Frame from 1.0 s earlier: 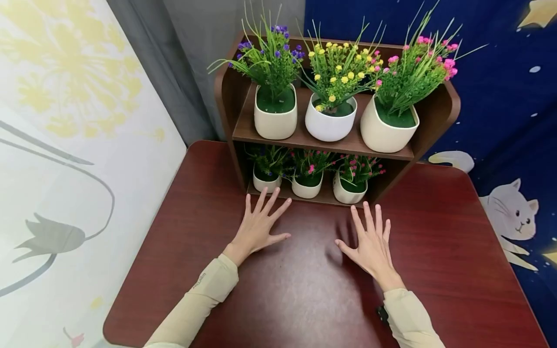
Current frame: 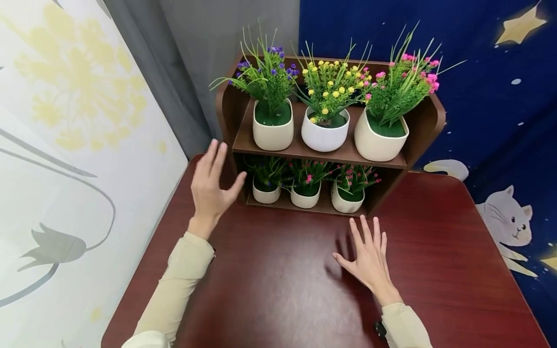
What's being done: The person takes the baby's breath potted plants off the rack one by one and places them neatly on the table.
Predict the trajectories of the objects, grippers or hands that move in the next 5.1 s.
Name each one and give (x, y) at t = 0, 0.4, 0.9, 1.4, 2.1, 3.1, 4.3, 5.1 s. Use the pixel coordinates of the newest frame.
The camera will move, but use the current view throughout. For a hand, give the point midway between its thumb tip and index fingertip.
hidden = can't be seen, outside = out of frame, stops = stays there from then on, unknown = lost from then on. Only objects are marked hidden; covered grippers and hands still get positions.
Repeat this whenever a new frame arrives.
left hand: (230, 159) (213, 124) (215, 107) (219, 103) (222, 91) stops
right hand: (339, 238) (344, 239) (348, 240) (348, 239) (349, 239) (332, 216) (272, 143) (269, 123)

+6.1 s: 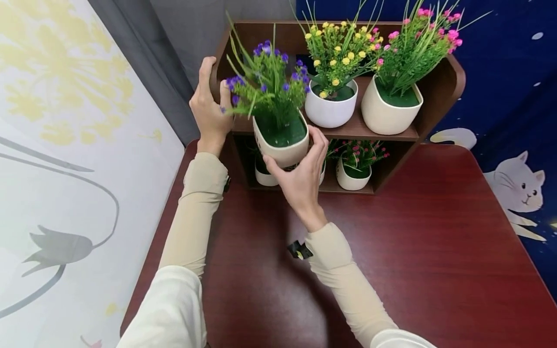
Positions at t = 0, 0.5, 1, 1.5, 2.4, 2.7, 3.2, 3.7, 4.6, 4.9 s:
purple-flowered plant in cream pot: (279, 124) (322, 173) (402, 205) (470, 201) (487, 180) (483, 177) (480, 174) (484, 172) stops
right hand: (281, 140) (325, 185) (398, 217) (463, 213) (483, 190) (480, 188) (479, 186) (485, 186) (462, 202) (434, 189)

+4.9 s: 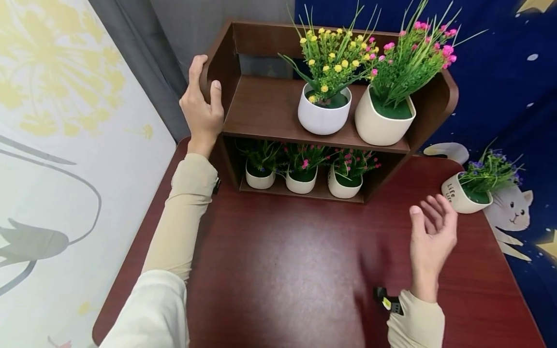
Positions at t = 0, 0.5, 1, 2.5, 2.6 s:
right hand: (422, 201) (351, 141) (325, 109) stops

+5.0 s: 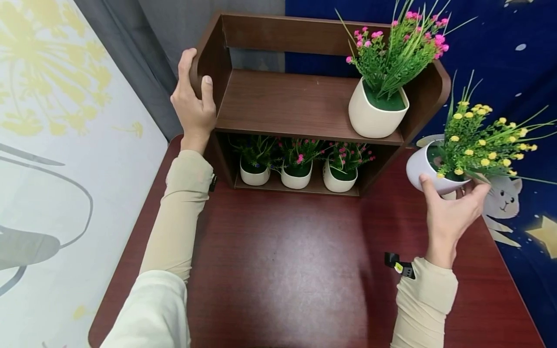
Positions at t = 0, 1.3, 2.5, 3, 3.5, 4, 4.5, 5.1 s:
yellow-flowered plant in white pot: (450, 161) (435, 174) (422, 175) (423, 174) (423, 174) (434, 175) stops
right hand: (444, 169) (430, 181) (417, 183) (419, 181) (420, 182) (425, 199) (406, 218) (392, 182)

